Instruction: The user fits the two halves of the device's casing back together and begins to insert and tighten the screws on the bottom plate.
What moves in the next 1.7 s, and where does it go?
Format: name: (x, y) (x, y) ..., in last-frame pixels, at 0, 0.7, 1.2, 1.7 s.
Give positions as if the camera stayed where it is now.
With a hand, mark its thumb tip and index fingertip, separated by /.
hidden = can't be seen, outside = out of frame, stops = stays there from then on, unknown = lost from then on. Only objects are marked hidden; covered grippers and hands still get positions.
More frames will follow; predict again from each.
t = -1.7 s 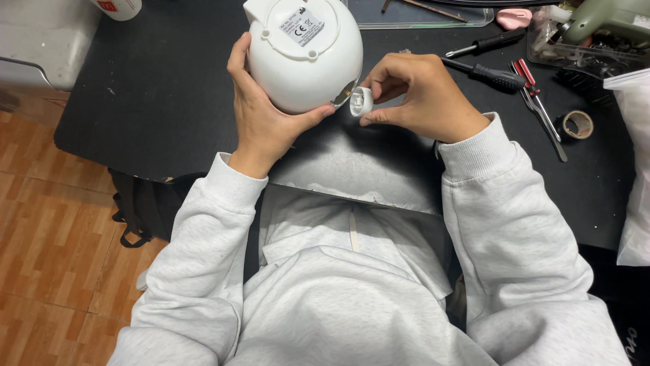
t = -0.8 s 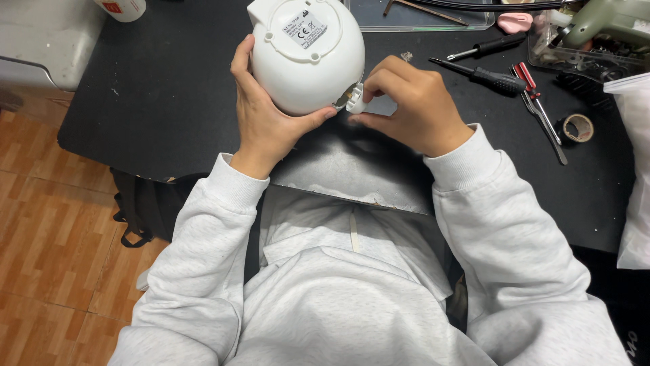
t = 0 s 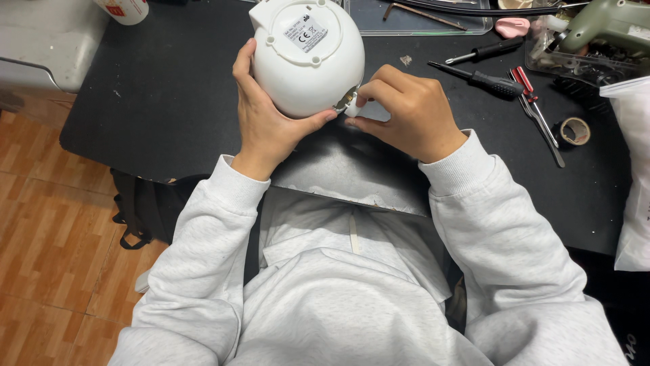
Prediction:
right hand: (346, 112)/(367, 103) (341, 112)/(360, 100) (355, 91)/(356, 99) (354, 97)/(364, 97)

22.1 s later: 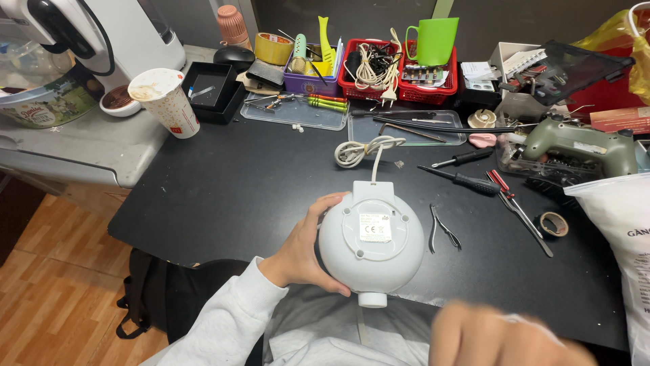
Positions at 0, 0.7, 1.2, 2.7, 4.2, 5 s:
white round device with power cord: (372, 242) (284, 211) (279, 213) (285, 213) (327, 209) (328, 210)
white plastic knob: (373, 300) (295, 261) (292, 261) (298, 262) (349, 257) (350, 257)
small screw: hidden hidden hidden hidden (342, 172) (376, 171)
left hand: (346, 295)/(340, 197) (268, 265)/(261, 160) (262, 271)/(258, 165) (269, 272)/(258, 165) (330, 261)/(294, 167) (331, 261)/(294, 167)

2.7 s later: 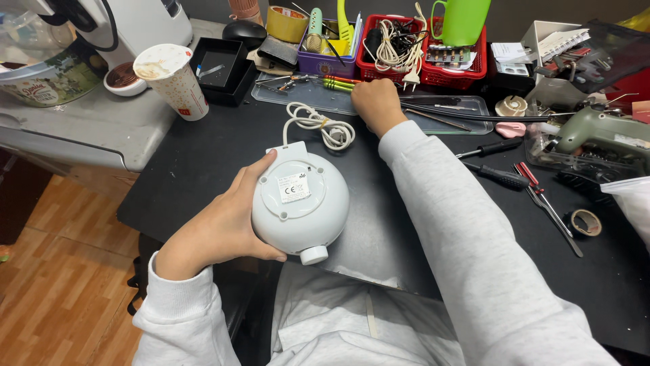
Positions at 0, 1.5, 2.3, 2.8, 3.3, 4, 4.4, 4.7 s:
white round device with power cord: (301, 203) (346, 201) stops
white plastic knob: (314, 255) (368, 251) stops
black-handled screwdriver with silver shaft: (489, 149) (489, 149) (489, 149) (489, 149) (489, 149) (491, 149) (549, 101) (580, 115)
small screw: hidden (363, 161) (395, 159) (408, 159) (423, 163) stops
left hand: (284, 265)/(272, 151) (348, 255)/(310, 155) stops
right hand: (367, 97)/(361, 99) (373, 153)/(370, 154) (382, 149)/(394, 143) (418, 160)/(408, 156) (445, 148)/(434, 139) (493, 150)/(479, 138) (497, 95)/(480, 86) (524, 74)/(509, 74)

